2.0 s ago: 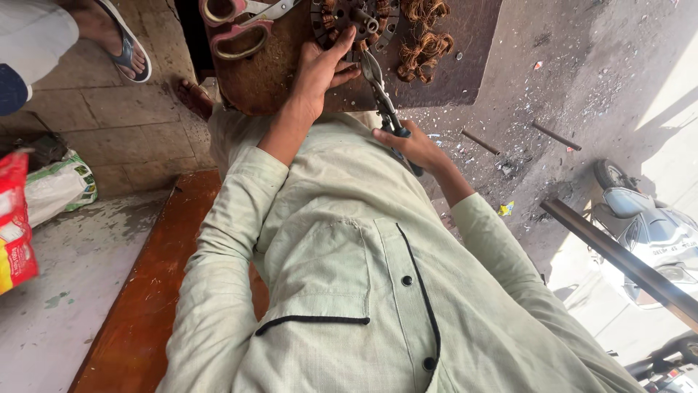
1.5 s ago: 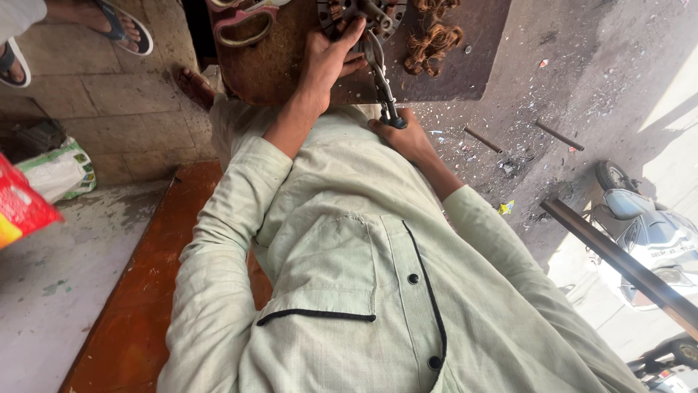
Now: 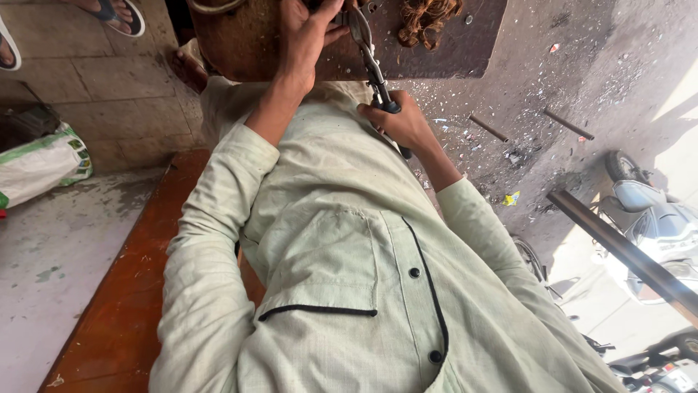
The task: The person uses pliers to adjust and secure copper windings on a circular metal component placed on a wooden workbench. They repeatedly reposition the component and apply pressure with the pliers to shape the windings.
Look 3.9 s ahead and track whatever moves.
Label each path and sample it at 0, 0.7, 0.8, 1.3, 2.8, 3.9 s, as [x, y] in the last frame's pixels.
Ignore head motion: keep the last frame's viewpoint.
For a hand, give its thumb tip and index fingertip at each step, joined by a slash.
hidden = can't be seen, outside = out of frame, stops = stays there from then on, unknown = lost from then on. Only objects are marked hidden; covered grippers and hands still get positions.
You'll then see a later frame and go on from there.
round metal stator with copper windings: [336, 5] [340, 11] [347, 10] [347, 5] outside outside
left hand: outside [343, 5]/[348, 8] [346, 3]/[349, 13] outside/[353, 11] outside outside

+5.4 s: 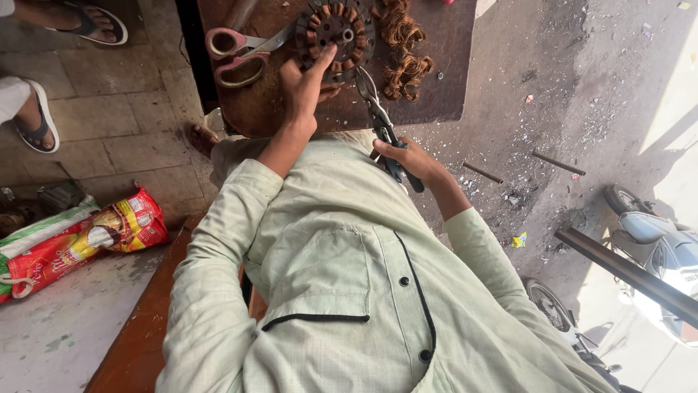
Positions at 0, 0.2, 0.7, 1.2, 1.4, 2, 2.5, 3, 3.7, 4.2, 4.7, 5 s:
round metal stator with copper windings: [335, 36] [332, 40] [332, 39] [339, 45] [337, 39] [339, 44] [336, 50] [338, 48] [346, 42] [336, 40] [345, 37] [343, 38]
black-handled metal snips: [380, 120] [376, 124] [373, 120] [372, 122] [369, 120] [375, 123] [377, 123] [375, 122] [390, 105] [391, 102] [389, 107] [388, 109]
left hand: [332, 48]/[330, 53] [323, 48]/[324, 54] [331, 56]/[336, 68] [340, 63]/[342, 67] [339, 59]/[340, 63] [340, 63]/[343, 65] [339, 68]/[341, 68] [340, 67]/[343, 67] [347, 63]/[350, 62] [338, 59]/[339, 51] [350, 59]/[350, 54] [347, 59]/[348, 56]
right hand: [376, 146]/[381, 159] [373, 150]/[385, 155] [379, 141]/[375, 153] [371, 158]/[385, 158] [372, 154]/[386, 156] [373, 160]/[384, 158] [380, 151]/[388, 150] [372, 153]/[380, 149] [386, 141]/[398, 138] [396, 137]/[408, 124] [397, 147]/[400, 153] [400, 145]/[405, 152]

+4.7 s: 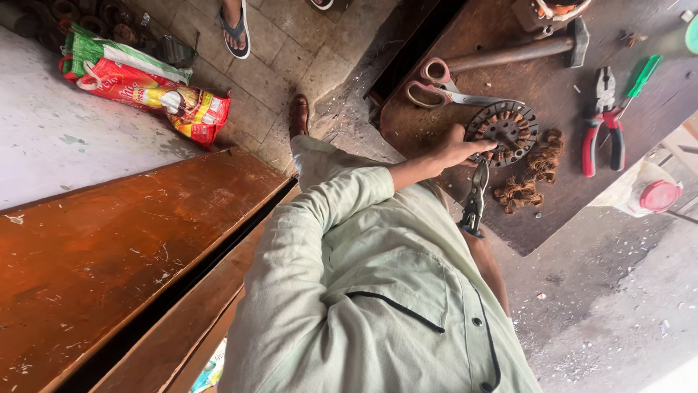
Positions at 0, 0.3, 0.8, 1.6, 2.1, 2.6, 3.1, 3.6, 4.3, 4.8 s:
left hand: [493, 146]/[492, 144] [492, 145]/[489, 144] [497, 145]/[495, 145] [501, 146]/[493, 146] [499, 151]/[494, 151] [489, 138]/[488, 137] [486, 137]/[484, 137] [487, 141]/[481, 134] [493, 146]/[480, 139] [496, 149]/[487, 143]
right hand: [456, 229]/[451, 235] [460, 230]/[455, 237] [458, 227]/[455, 232] [460, 225]/[461, 228] [465, 224]/[469, 226] [460, 215]/[451, 223] [463, 215]/[451, 223] [470, 216]/[456, 225] [478, 219]/[478, 229] [482, 216]/[469, 226]

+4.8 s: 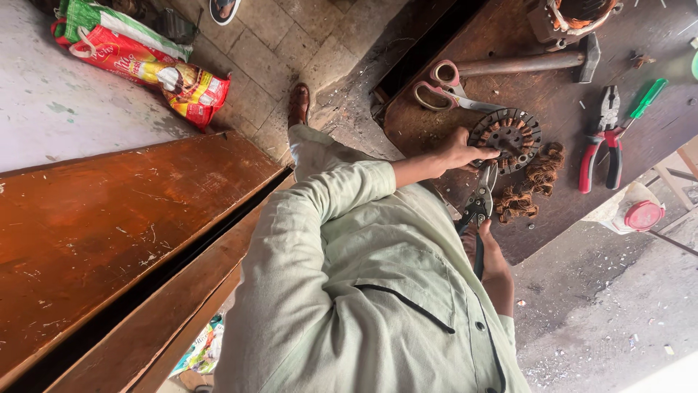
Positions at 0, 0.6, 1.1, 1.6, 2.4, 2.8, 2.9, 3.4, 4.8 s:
round metal stator with copper windings: [506, 140] [496, 135] [487, 123] [487, 125] [490, 124] [480, 130] [475, 141] [470, 141] [459, 148]
black-handled metal snips: [480, 205] [469, 202] [448, 187] [446, 188] [464, 190] [470, 201] [465, 212] [437, 199] [444, 197]
left hand: [498, 155]/[489, 148] [488, 153]/[487, 151] [472, 136]/[470, 141] [474, 135]/[467, 141] [478, 124]/[477, 138] [472, 136]/[465, 144] [463, 140]/[455, 144] [461, 143]/[454, 147] [459, 138]/[460, 141]
right hand: [476, 221]/[462, 229] [442, 225]/[461, 220] [426, 204]/[431, 210] [424, 204]/[429, 210] [445, 206]/[439, 214] [455, 217]/[458, 227] [452, 225]/[453, 231] [425, 216]/[435, 218] [425, 204]/[424, 211]

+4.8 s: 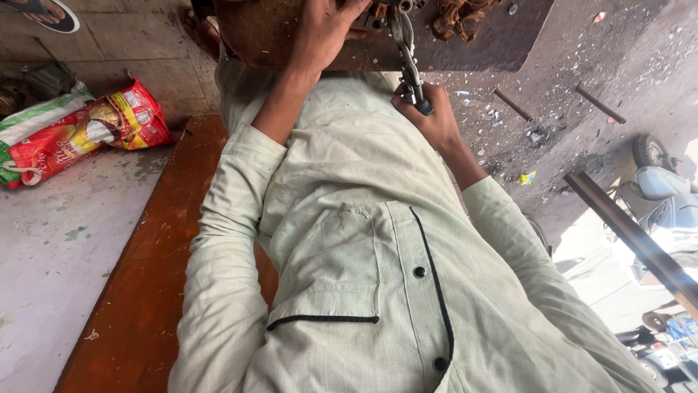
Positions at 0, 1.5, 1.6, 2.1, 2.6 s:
round metal stator with copper windings: [376, 5] outside outside outside outside
black-handled metal snips: [411, 70] [458, 77] [457, 65] [447, 59] [451, 44]
left hand: outside outside/[378, 0] outside [415, 12]/[406, 1] [432, 3]/outside
right hand: [395, 102]/[404, 102] [441, 106]/[439, 104] [434, 105]/[441, 102] [432, 104]/[438, 94] [441, 99]/[453, 82]

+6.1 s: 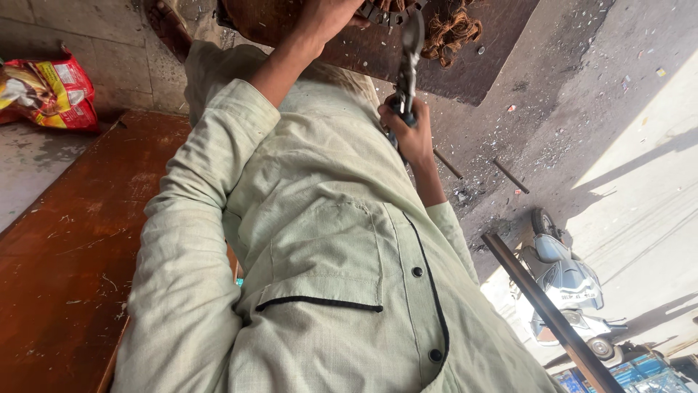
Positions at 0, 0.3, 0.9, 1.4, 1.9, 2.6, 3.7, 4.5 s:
round metal stator with copper windings: hidden hidden outside [387, 2] outside outside outside [350, 39]
black-handled metal snips: [406, 76] [392, 82] [394, 67] [393, 67] [395, 68] [515, 73] outside outside
right hand: [379, 111]/[386, 116] [377, 117]/[382, 116] [385, 90]/[378, 105] [368, 92]/[377, 112] [376, 101]/[392, 104] [472, 91]/[491, 86] outside outside

